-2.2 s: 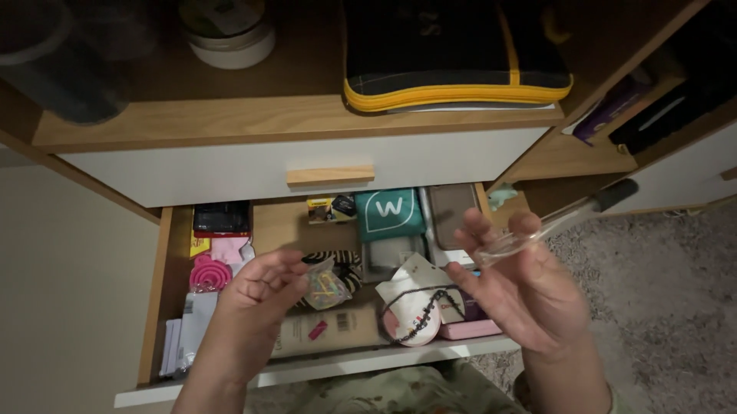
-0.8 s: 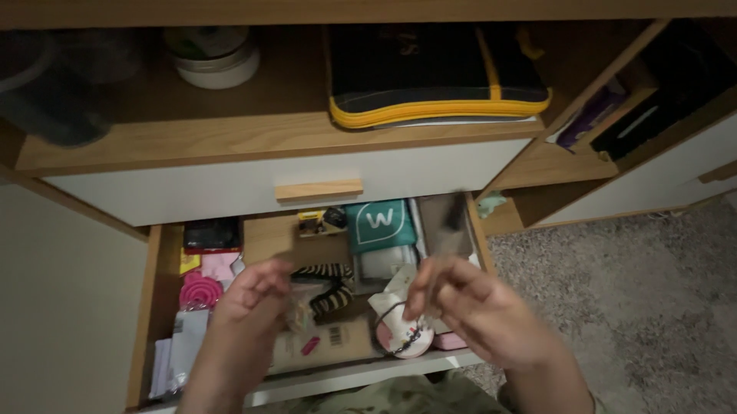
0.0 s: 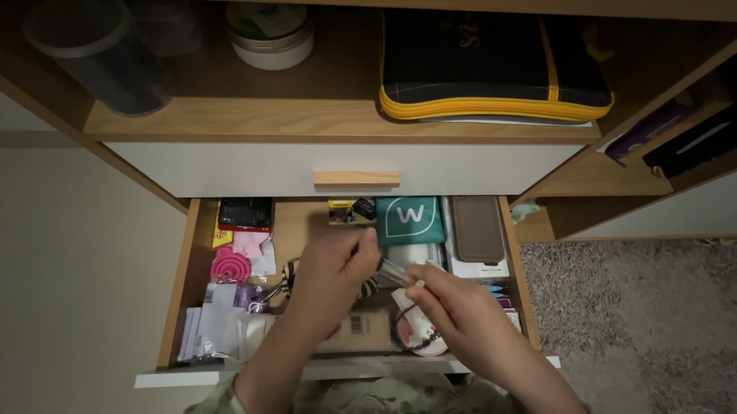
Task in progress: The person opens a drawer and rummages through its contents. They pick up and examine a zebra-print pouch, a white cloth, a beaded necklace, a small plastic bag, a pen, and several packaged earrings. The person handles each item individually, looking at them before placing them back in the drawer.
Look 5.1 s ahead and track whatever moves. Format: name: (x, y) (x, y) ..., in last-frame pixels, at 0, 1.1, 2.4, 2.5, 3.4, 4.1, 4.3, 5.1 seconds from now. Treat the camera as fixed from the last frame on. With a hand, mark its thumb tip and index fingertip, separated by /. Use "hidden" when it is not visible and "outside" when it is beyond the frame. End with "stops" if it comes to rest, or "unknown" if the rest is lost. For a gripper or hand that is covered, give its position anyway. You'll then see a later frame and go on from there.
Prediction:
clear slim vial with black cap: (394, 273) hidden (403, 285) (403, 284) (417, 289) (458, 238) (453, 243) (466, 242)
small plastic bag of colorful bits: hidden (298, 280) hidden hidden hidden (387, 262) (402, 266) (390, 264)
left hand: (374, 232)/(356, 273) (289, 210)/(302, 264) (338, 232)/(341, 297) (337, 230)/(341, 294) (368, 242)/(361, 299) (376, 262)/(374, 236) (387, 272)/(380, 238) (360, 240)/(351, 229)
right hand: (410, 293)/(405, 277) (511, 325)/(488, 322) (429, 310)/(421, 280) (428, 311)/(420, 278) (432, 309)/(426, 289) (434, 266)/(430, 261) (416, 275)/(427, 266) (412, 277)/(442, 271)

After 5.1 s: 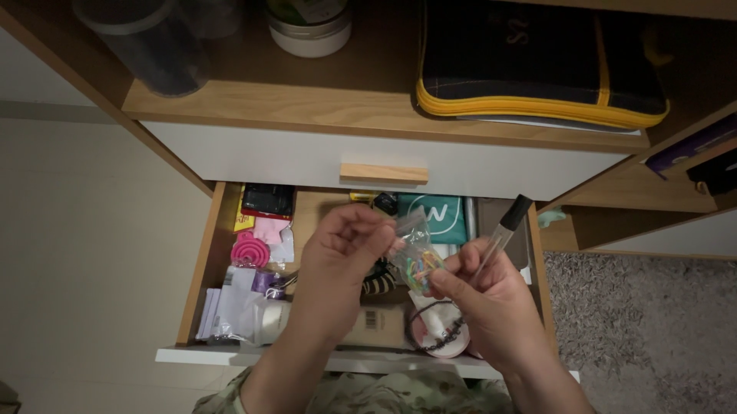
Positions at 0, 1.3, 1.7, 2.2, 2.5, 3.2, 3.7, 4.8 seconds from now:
zebra-print pouch: (371, 279) (354, 265) (354, 266) (352, 265) (350, 268) (349, 274) (349, 283) (341, 271)
small brown bottle with gold cap: hidden hidden hidden hidden hidden (308, 242) (336, 238) (269, 253)
left hand: (388, 232)/(380, 221) (331, 285)/(332, 245) (319, 275)/(331, 252) (312, 258)/(317, 255) (316, 253)/(324, 256) (299, 244)/(291, 222) (329, 253)/(321, 214) (254, 247)/(271, 215)
right hand: (436, 274)/(469, 270) (401, 265)/(413, 257) (383, 299)/(366, 269) (381, 301)/(366, 275) (383, 302)/(366, 273) (384, 296)/(375, 285) (367, 289)/(371, 296) (362, 277)/(360, 268)

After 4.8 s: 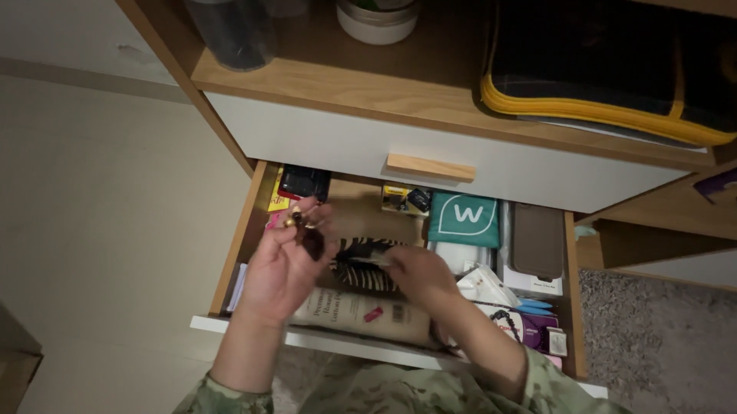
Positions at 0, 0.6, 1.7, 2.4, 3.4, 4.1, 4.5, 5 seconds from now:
zebra-print pouch: (368, 263) (367, 260) (378, 264) (386, 255) stops
stack of white-backed photo cards: (382, 255) (410, 247) (372, 274) (378, 271) hidden hidden hidden (377, 273)
left hand: (296, 229)/(314, 200) (357, 274)/(363, 260) (346, 296)/(354, 278) (367, 261)/(368, 249) (355, 252)/(356, 264) (355, 254)/(357, 267) (360, 247)/(367, 259) (353, 259)/(349, 266)
right hand: (390, 272)/(388, 263) (425, 243)/(441, 256) (381, 290)/(382, 286) (379, 284)/(384, 291) (383, 286)/(382, 290) (387, 294)/(383, 292) (383, 293)/(380, 291) (387, 299)/(380, 292)

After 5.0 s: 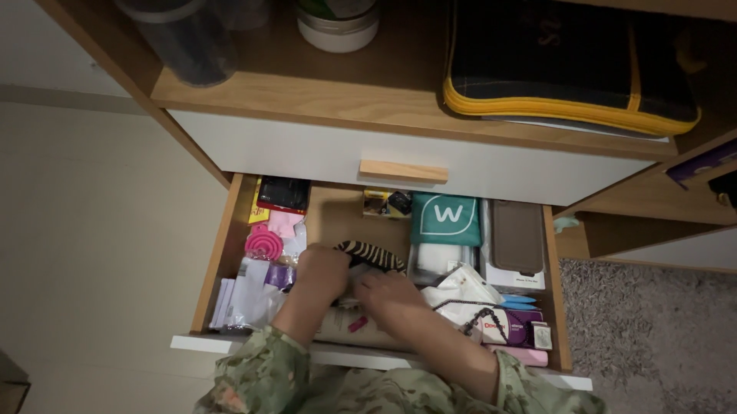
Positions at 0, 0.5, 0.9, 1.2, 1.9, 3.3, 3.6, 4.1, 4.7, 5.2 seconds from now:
clear slim vial with black cap: hidden hidden hidden hidden (392, 325) hidden hidden hidden (407, 249) (399, 250)
zebra-print pouch: (366, 265) (365, 265) (362, 268) (358, 269) (343, 271) (337, 273) stops
stack of white-backed photo cards: (358, 279) (357, 279) (359, 285) (360, 286) (384, 285) (396, 262) (401, 269) (392, 286) (389, 283) (376, 280)
small brown bottle with gold cap: hidden hidden hidden (331, 276) hidden hidden (375, 300) hidden hidden hidden
left hand: (334, 266)/(331, 273) (343, 275)/(335, 273) (351, 286)/(337, 277) (348, 289)/(342, 280) (344, 267)/(332, 286) (387, 258)/(384, 265) (386, 262)/(396, 275) (380, 262)/(395, 246) (385, 273)/(390, 273) (381, 275)/(386, 286)
right hand: (369, 305)/(361, 298) (363, 299)/(364, 293) (368, 299)/(368, 292) (363, 295)/(370, 293) (411, 330)/(391, 287) (411, 255)/(408, 242) (407, 254)/(401, 258) (395, 266)/(381, 272) (397, 263)/(399, 276) (395, 262)/(387, 269)

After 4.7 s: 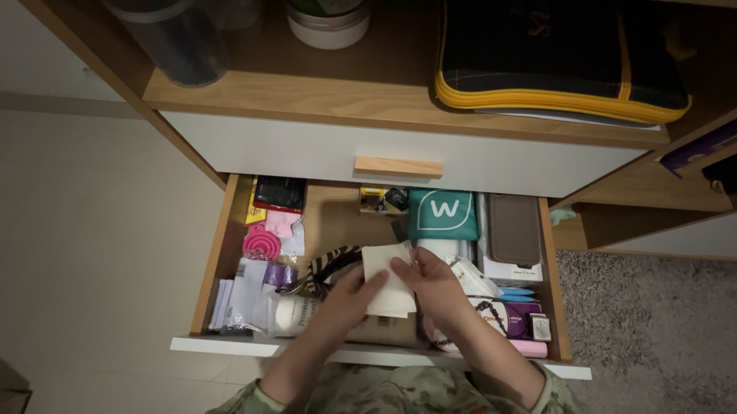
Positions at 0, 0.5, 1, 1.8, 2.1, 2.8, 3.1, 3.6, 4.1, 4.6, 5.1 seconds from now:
clear slim vial with black cap: (405, 245) (397, 247) hidden hidden hidden hidden hidden (428, 237) (445, 237) (453, 240) (461, 225)
stack of white-backed photo cards: (388, 279) (375, 277) (302, 280) (350, 314) (349, 315) (353, 314) (350, 314) (349, 315) (346, 308) (328, 286) (328, 285)
syringe in clear and white wrapper: hidden hidden hidden (350, 269) (353, 254) (345, 276) (362, 274) (393, 255) (409, 263) (415, 268) (422, 252)
left hand: (384, 270)/(389, 270) (380, 272)/(386, 282) (309, 285)/(321, 285) (356, 322)/(334, 331) (355, 321)/(342, 320) (355, 322)/(344, 315) (354, 320)/(342, 324) (352, 321)/(342, 323) (350, 311)/(351, 317) (335, 283)/(343, 289) (333, 281)/(343, 279)
right hand: (395, 259)/(398, 272) (394, 259)/(386, 266) (363, 265)/(374, 267) (371, 261)/(364, 263) (370, 251)/(364, 248) (359, 273)/(359, 271) (368, 279)/(355, 257) (393, 268)/(394, 246) (401, 268)/(410, 267) (414, 275)/(416, 255) (427, 259)/(422, 242)

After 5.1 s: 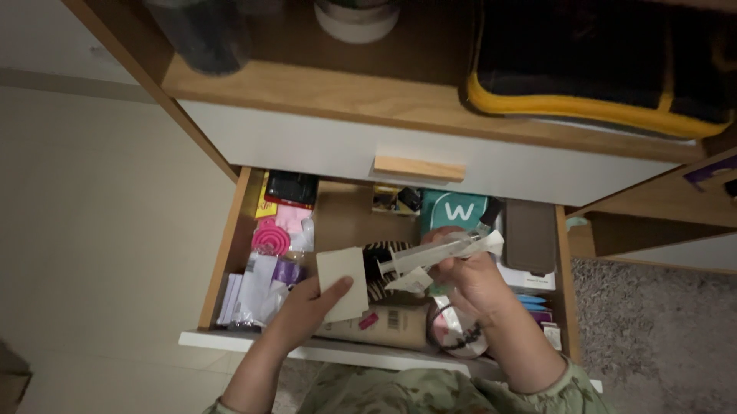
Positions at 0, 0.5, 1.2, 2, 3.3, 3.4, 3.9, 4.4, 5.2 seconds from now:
clear slim vial with black cap: (483, 228) (524, 117) outside (544, 144) (379, 226) (374, 238) hidden hidden hidden
stack of white-backed photo cards: (342, 283) (334, 270) (336, 275) (336, 285) (291, 257) (291, 256) (302, 257) (318, 252) (336, 206)
syringe in clear and white wrapper: (440, 253) outside outside outside hidden hidden hidden hidden hidden
left hand: (349, 279)/(357, 277) (340, 270)/(341, 263) (341, 269)/(340, 273) (342, 282)/(341, 274) (292, 248)/(302, 246) (293, 247)/(303, 245) (305, 249)/(311, 248) (318, 253)/(325, 262) (353, 269)/(355, 268)
right hand: (446, 261)/(440, 243) outside outside (531, 150)/(518, 157) (384, 233)/(377, 223) (376, 242)/(373, 234) (361, 242)/(367, 236) (332, 255)/(332, 242) (351, 222)/(359, 211)

